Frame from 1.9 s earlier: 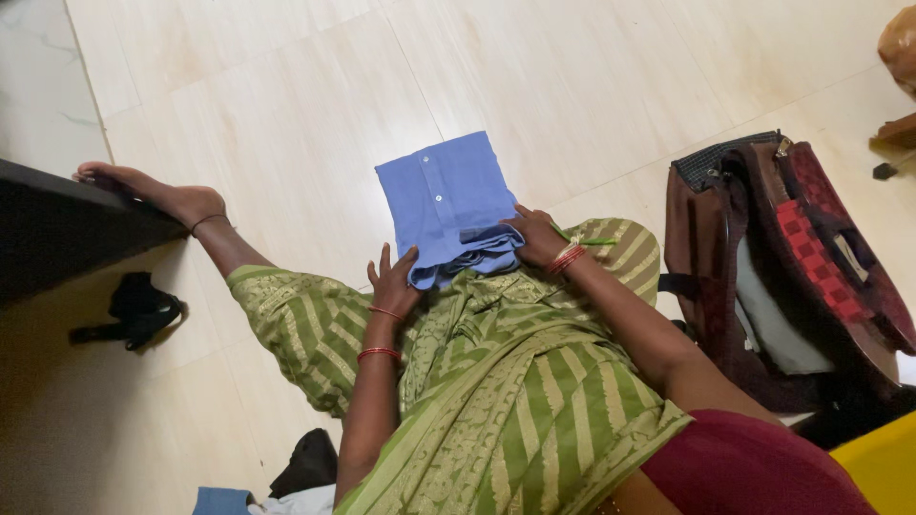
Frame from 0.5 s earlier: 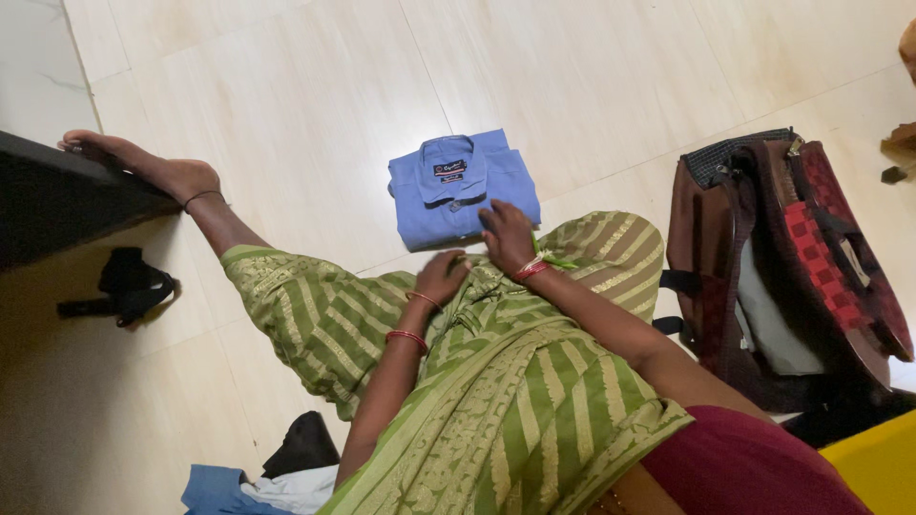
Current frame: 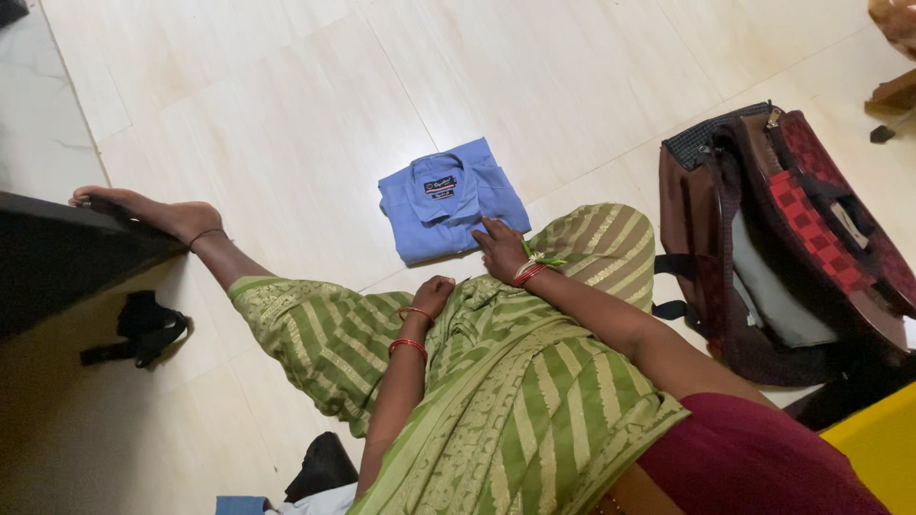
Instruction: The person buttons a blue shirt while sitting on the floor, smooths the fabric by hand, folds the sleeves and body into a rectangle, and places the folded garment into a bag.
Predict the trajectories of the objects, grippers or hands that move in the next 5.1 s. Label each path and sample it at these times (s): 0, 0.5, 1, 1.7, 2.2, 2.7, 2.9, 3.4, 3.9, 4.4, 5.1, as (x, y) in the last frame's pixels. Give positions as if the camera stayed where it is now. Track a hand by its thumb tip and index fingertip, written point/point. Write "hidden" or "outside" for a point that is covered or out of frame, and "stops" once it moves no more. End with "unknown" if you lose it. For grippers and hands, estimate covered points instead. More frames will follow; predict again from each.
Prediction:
periwinkle blue folded shirt: (452, 202) (455, 202) (455, 204) (443, 206) (442, 217) (451, 217) (449, 221) (452, 225) (455, 232) (457, 236) (474, 207)
left hand: (454, 279)/(451, 284) (451, 277)/(450, 280) (452, 279)/(450, 281) (437, 271)/(427, 253) (452, 285)/(435, 253) (451, 288)/(440, 258) (444, 284)/(441, 272) (438, 279)/(408, 260) (442, 282)/(402, 256) (424, 274)/(389, 270) (461, 250)/(439, 228)
right hand: (485, 259)/(474, 231) (487, 258)/(476, 231) (487, 259)/(477, 232) (482, 242)/(482, 221) (469, 276)/(461, 249) (480, 243)/(509, 195) (483, 239)/(498, 198) (496, 245)/(490, 212) (485, 244)/(498, 217) (486, 247)/(494, 237) (507, 242)/(482, 215)

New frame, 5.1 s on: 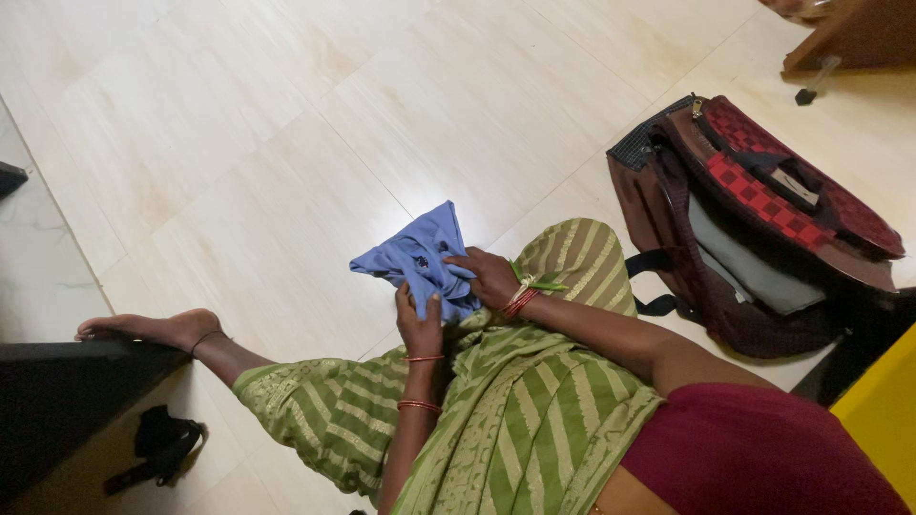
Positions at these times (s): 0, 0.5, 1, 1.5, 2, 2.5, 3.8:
periwinkle blue folded shirt: (422, 262) (465, 264) (570, 232) (736, 243) (739, 201) (733, 214) (737, 221)
left hand: (435, 296)/(411, 279) (484, 304)/(474, 273) (478, 300)/(484, 280) (335, 330)/(331, 319) (358, 327)/(356, 317) (355, 332)/(354, 325) (286, 446)/(262, 456)
right hand: (478, 279)/(448, 259) (492, 335)/(491, 273) (601, 275)/(586, 244) (773, 258)/(785, 247) (731, 235)/(765, 232) (765, 201)/(811, 222) (432, 339)/(407, 313)

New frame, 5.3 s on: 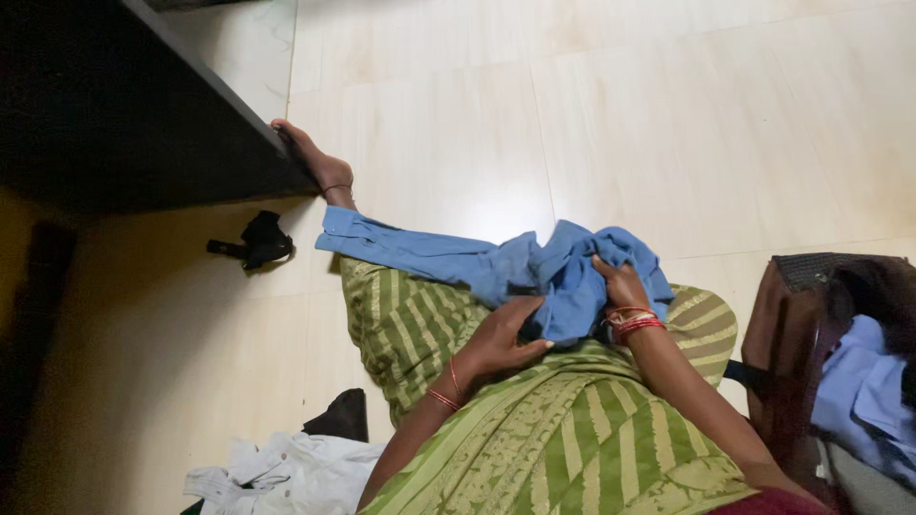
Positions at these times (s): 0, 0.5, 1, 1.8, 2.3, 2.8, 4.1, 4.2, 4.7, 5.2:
medium blue long-sleeved shirt: (558, 275) (603, 219) (592, 239) (598, 239) (594, 233) (591, 202) (576, 263) (614, 257) (582, 211) (565, 255)
left hand: (548, 341)/(543, 295) (469, 284)/(443, 248) (487, 315)/(469, 280) (478, 297)/(471, 284) (485, 260)/(472, 253) (498, 169)/(495, 171) (581, 338)/(578, 317) (567, 319)/(567, 293) (434, 157)/(420, 143) (434, 188)/(440, 202)
right hand: (596, 257)/(590, 256) (720, 219)/(713, 191) (590, 284)/(612, 258) (583, 298)/(582, 279) (579, 296)/(580, 271) (588, 278)/(605, 242) (728, 260)/(727, 251) (848, 251)/(843, 238) (868, 210)/(859, 205) (755, 180)/(732, 187)

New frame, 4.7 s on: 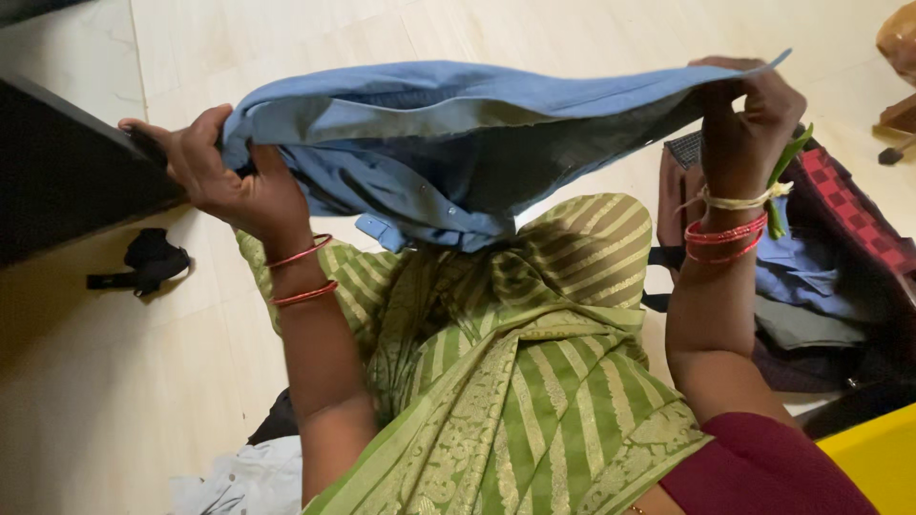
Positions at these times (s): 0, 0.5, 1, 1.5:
medium blue long-sleeved shirt: (451, 143) (468, 195) (439, 218) (433, 216)
left hand: (281, 122)/(257, 110) (313, 159)/(326, 173) (405, 216)/(399, 209) (412, 241)/(391, 243)
right hand: (713, 75)/(705, 72) (625, 73)/(608, 86) (501, 185)/(504, 179) (463, 226)/(466, 216)

